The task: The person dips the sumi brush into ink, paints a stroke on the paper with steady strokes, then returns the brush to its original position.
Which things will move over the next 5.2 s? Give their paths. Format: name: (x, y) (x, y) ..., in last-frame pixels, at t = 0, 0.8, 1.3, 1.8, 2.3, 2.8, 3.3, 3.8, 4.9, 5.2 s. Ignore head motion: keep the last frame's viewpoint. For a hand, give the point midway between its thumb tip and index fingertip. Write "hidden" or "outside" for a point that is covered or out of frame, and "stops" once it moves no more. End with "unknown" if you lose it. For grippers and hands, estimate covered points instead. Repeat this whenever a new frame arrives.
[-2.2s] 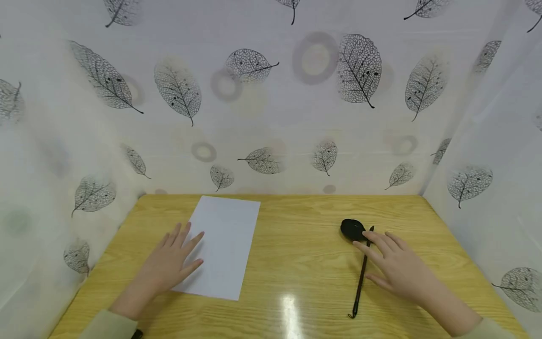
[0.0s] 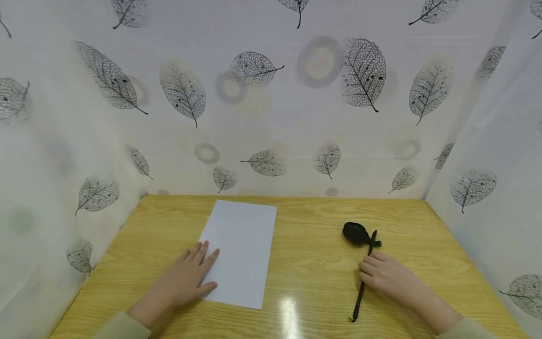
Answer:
white sheet of paper: (238, 251) (253, 249) (268, 250) (277, 250) (280, 249) stops
dark sumi ink brush: (365, 273) (364, 265) (366, 258) (372, 240) (385, 229) (389, 222) (395, 221) (402, 224) stops
left hand: (217, 268) (241, 269) (258, 270) (268, 273) unknown
right hand: (361, 274) (364, 265) (368, 256) (373, 237) (382, 227) (383, 221) (387, 223) (395, 224) (400, 222) (399, 221)

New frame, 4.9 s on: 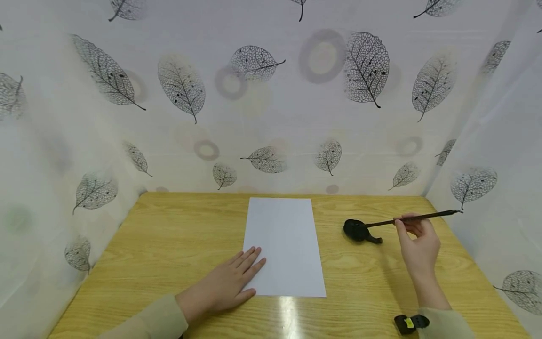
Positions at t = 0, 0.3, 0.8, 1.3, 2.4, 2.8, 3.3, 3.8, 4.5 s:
dark sumi ink brush: (406, 220) (405, 220) (413, 222) (418, 226) (424, 230) (430, 227) (434, 229) (424, 227) (436, 225)
right hand: (401, 219) (401, 218) (411, 220) (416, 224) (420, 228) (422, 225) (424, 227) (420, 225) (428, 222)

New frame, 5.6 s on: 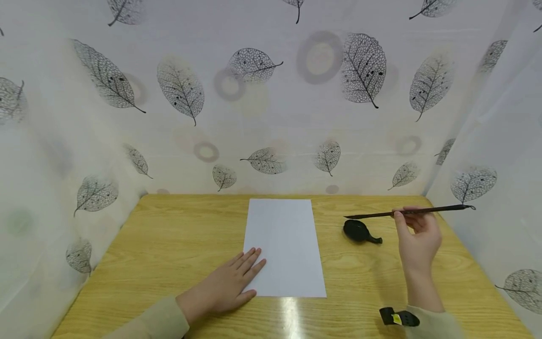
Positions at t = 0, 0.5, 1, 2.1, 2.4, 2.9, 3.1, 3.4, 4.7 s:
dark sumi ink brush: (407, 212) (389, 207) (375, 202) (336, 203) (329, 204) (315, 208) (311, 209) (305, 210) (296, 213)
right hand: (400, 210) (384, 206) (369, 201) (333, 202) (325, 204) (312, 207) (307, 209) (301, 210) (293, 212)

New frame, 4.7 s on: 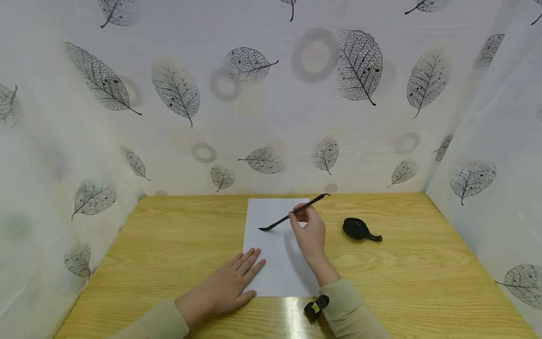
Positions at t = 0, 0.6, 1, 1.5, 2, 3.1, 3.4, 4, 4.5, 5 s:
dark sumi ink brush: (295, 213) (292, 214) (291, 214) (292, 213) (296, 212) (315, 211) (323, 211) (332, 212) (337, 215) (338, 215)
right hand: (291, 212) (289, 213) (289, 213) (290, 212) (293, 211) (312, 211) (318, 212) (328, 214) (332, 215) (333, 216)

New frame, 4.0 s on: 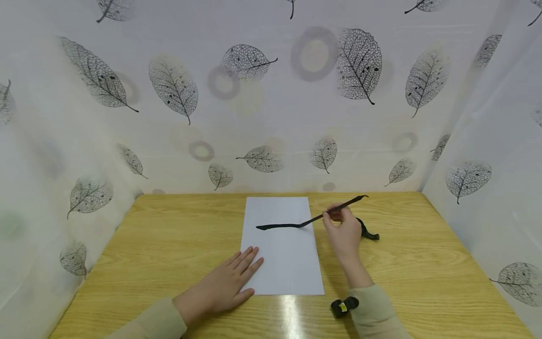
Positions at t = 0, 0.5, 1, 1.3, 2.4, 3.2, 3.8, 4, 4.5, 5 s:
dark sumi ink brush: (330, 211) (335, 213) (336, 214) (335, 213) (333, 211) (350, 203) (365, 204) (366, 209) (367, 224) (367, 237)
right hand: (326, 212) (330, 214) (331, 215) (331, 215) (328, 212) (343, 203) (356, 204) (358, 206) (364, 220) (366, 234)

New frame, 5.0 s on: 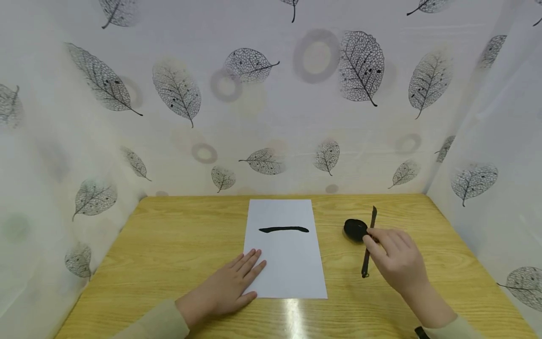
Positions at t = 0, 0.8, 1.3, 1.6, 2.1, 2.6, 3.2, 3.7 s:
dark sumi ink brush: (370, 240) (372, 258) (370, 264) (368, 269) (369, 271) stops
right hand: (369, 237) (372, 260) (369, 268) (368, 273) (369, 274) (370, 276) (368, 276) (366, 269)

